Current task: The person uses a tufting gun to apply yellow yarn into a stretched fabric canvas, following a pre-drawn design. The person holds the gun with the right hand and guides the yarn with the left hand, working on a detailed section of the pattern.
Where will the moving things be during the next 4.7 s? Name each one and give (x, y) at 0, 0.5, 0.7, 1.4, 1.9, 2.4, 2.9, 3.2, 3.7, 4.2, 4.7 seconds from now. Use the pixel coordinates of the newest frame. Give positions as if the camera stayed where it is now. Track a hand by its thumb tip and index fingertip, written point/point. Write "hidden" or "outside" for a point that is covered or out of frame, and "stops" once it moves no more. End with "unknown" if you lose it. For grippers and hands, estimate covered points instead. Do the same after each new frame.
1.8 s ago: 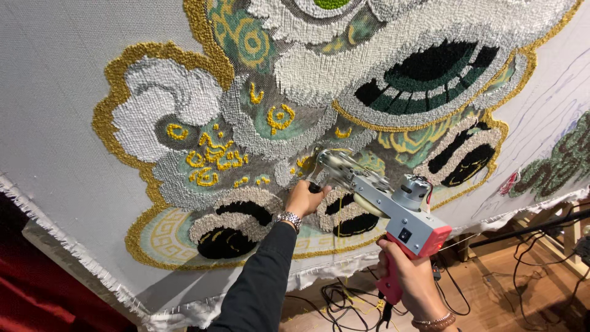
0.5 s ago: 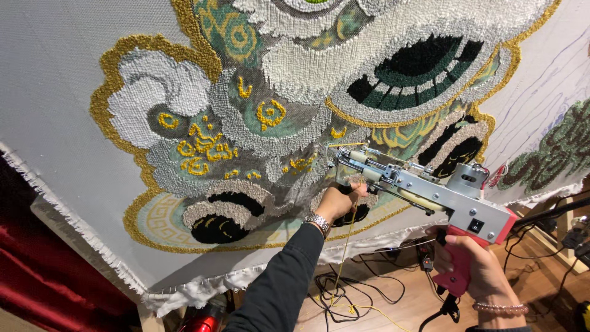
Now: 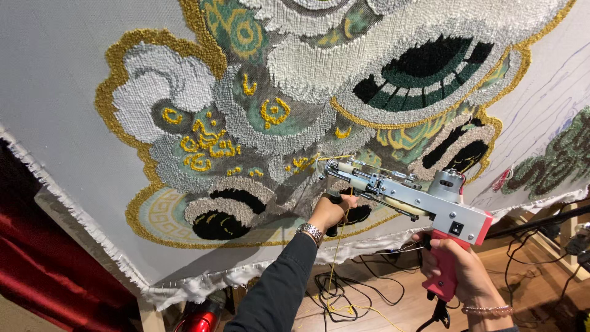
pink and silver tufting gun: (419, 203) (415, 200) (412, 198) (384, 190) (383, 193) (383, 191) (420, 196) (431, 198) (429, 212) (423, 217) (422, 219)
yellow yarn strand: (339, 240) (339, 238) (338, 238) (329, 231) (328, 230) (338, 226) (348, 232) (347, 237) (345, 233) (352, 236) (350, 238)
left hand: (352, 200)/(356, 200) (349, 199)/(351, 203) (349, 200)/(350, 202) (337, 182)/(335, 191) (339, 181)/(342, 181) (336, 179)/(340, 180) (354, 193)/(357, 195) (359, 193)/(363, 194) (335, 210)/(328, 185) (301, 163)/(299, 141) (301, 161)/(295, 157)
right hand: (434, 241)/(416, 239) (431, 238)/(412, 236) (428, 236)/(409, 234) (390, 227)/(383, 221) (392, 229)/(390, 226) (393, 229)/(390, 224) (441, 237)/(426, 233) (451, 241)/(430, 234) (440, 257)/(429, 256) (431, 267)/(410, 252) (430, 267)/(409, 257)

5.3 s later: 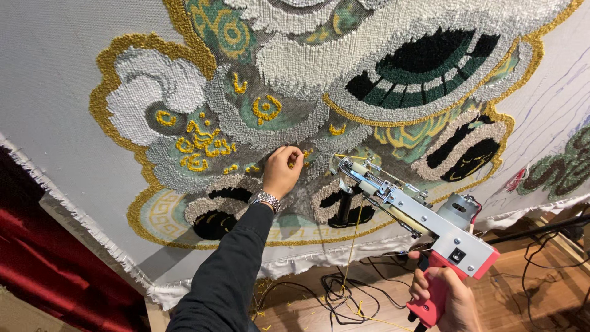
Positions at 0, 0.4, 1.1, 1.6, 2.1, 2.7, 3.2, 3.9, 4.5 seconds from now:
pink and silver tufting gun: (427, 219) (425, 219) (418, 214) (413, 215) (416, 217) (422, 205) (434, 201) (439, 201) (439, 202)
left hand: (301, 156)/(299, 157) (298, 162)/(300, 152) (293, 165)/(304, 139) (284, 161)/(302, 136) (284, 160)/(301, 138) (294, 166)/(288, 166) (293, 162)/(290, 164) (294, 170)/(290, 173) (293, 163)/(289, 164)
right hand: (433, 270)/(412, 255) (431, 270)/(412, 257) (424, 266)/(402, 254) (424, 264)/(401, 254) (424, 268)/(403, 255) (435, 253)/(414, 245) (448, 251)/(424, 242) (454, 254)/(429, 242) (455, 254)/(430, 243)

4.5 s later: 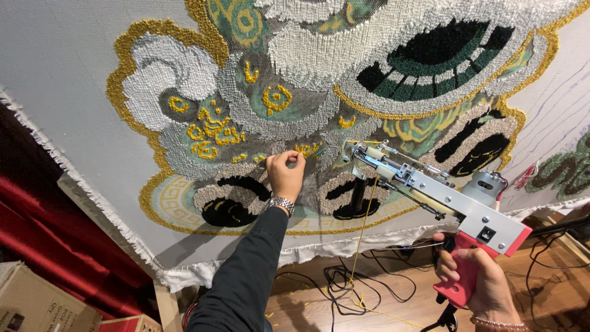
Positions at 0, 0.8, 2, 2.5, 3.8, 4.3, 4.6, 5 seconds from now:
pink and silver tufting gun: (447, 199) (448, 200) (450, 202) (448, 205) (454, 220) (456, 228) (451, 234) (454, 241)
yellow yarn strand: (362, 231) (363, 231) (362, 235) (363, 233) (350, 261) (355, 259) stops
left hand: (301, 155)/(297, 156) (305, 169)/(301, 171) (308, 170)/(304, 173) (331, 183)/(322, 183) (367, 217)/(363, 227) (376, 217)/(369, 217) (377, 218)/(368, 220) (381, 222)/(374, 223)
right hand: (461, 252)/(437, 240) (462, 252)/(438, 241) (467, 254)/(441, 242) (467, 259)/(442, 246) (498, 254)/(469, 255) (477, 263)/(471, 260) (454, 272)/(450, 270) (458, 278)/(445, 276)

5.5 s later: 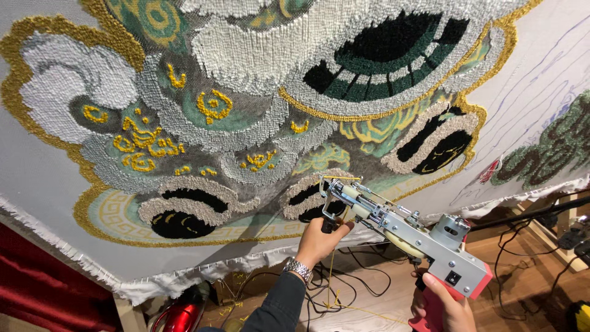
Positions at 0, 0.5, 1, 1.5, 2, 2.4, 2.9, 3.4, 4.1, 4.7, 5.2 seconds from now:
pink and silver tufting gun: (420, 242) (435, 224) (437, 209) (436, 205) (434, 202) (434, 198) (432, 195) (425, 189) (420, 185) (389, 184) (387, 179)
yellow yarn strand: (332, 263) (340, 250) (342, 240) (342, 237) (340, 240) (341, 238) (341, 238) (339, 236) (337, 234) (335, 220) (339, 213)
left hand: (350, 227)/(344, 231) (361, 208)/(353, 212) (353, 198)/(353, 200) (355, 197)/(354, 198) (356, 197)/(352, 203) (355, 195)/(349, 203) (355, 192)/(349, 201) (351, 190)/(350, 193) (351, 186)/(343, 193) (332, 168)/(322, 177) (330, 164)/(321, 172)
right hand: (425, 277)/(415, 275) (441, 260)/(437, 261) (439, 244)/(433, 247) (443, 240)/(445, 241) (443, 236)/(434, 238) (443, 232)/(433, 235) (440, 228)/(429, 233) (433, 224)/(433, 228) (425, 219)/(425, 223) (391, 219)/(401, 198) (389, 213)/(396, 195)

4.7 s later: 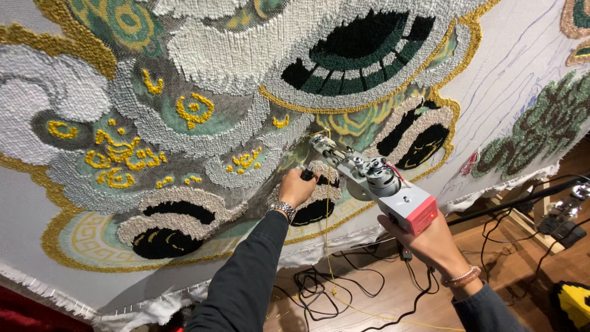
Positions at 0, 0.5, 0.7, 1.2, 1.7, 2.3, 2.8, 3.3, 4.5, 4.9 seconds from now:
pink and silver tufting gun: (376, 186) (374, 182) (373, 183) (391, 185) (433, 197) (427, 196) (420, 193) (409, 183) (387, 175) (400, 181)
yellow yarn strand: (326, 226) (329, 219) (332, 222) (335, 230) (348, 244) (347, 241) (340, 239) (340, 233) (331, 220) (341, 224)
left hand: (319, 174)/(310, 184) (317, 170)/(309, 179) (317, 171)/(308, 179) (334, 177)/(326, 174) (365, 194)/(368, 196) (352, 198)/(358, 203) (349, 199)/(352, 202) (346, 185)/(348, 186) (331, 166)/(334, 165) (343, 173)/(338, 164)
right hand: (381, 220)/(389, 199) (379, 214)/(384, 197) (378, 215)/(383, 197) (399, 222)/(403, 206) (454, 235)/(456, 245) (446, 233)/(444, 238) (438, 229)/(438, 237) (419, 215)/(419, 224) (387, 208)/(391, 217) (409, 215)/(401, 216)

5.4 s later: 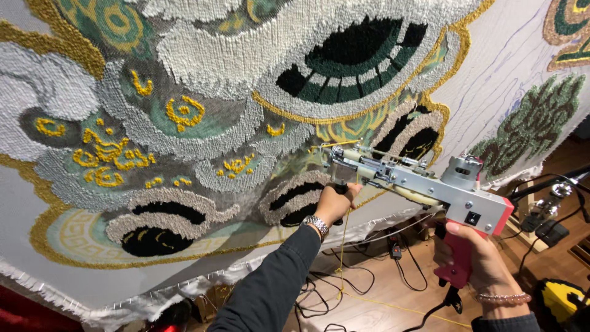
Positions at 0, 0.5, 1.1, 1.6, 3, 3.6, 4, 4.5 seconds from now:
pink and silver tufting gun: (431, 188) (421, 190) (409, 184) (382, 178) (412, 184) (427, 193) (413, 201) (399, 203)
yellow yarn strand: (344, 238) (340, 238) (335, 235) (327, 230) (349, 231) (347, 242) (331, 246) (330, 249)
left hand: (359, 187)/(359, 193) (350, 194)/(355, 197) (344, 190)/(345, 193) (330, 174)/(330, 174) (344, 184)/(348, 182) (357, 190)/(357, 190) (345, 204)/(342, 209) (333, 203)/(335, 206)
right hand: (451, 228)/(437, 230) (439, 225)/(418, 229) (426, 220)/(406, 223) (386, 210)/(379, 213) (429, 218)/(425, 227) (449, 228)/(435, 221) (433, 238)/(411, 239) (417, 239)/(395, 243)

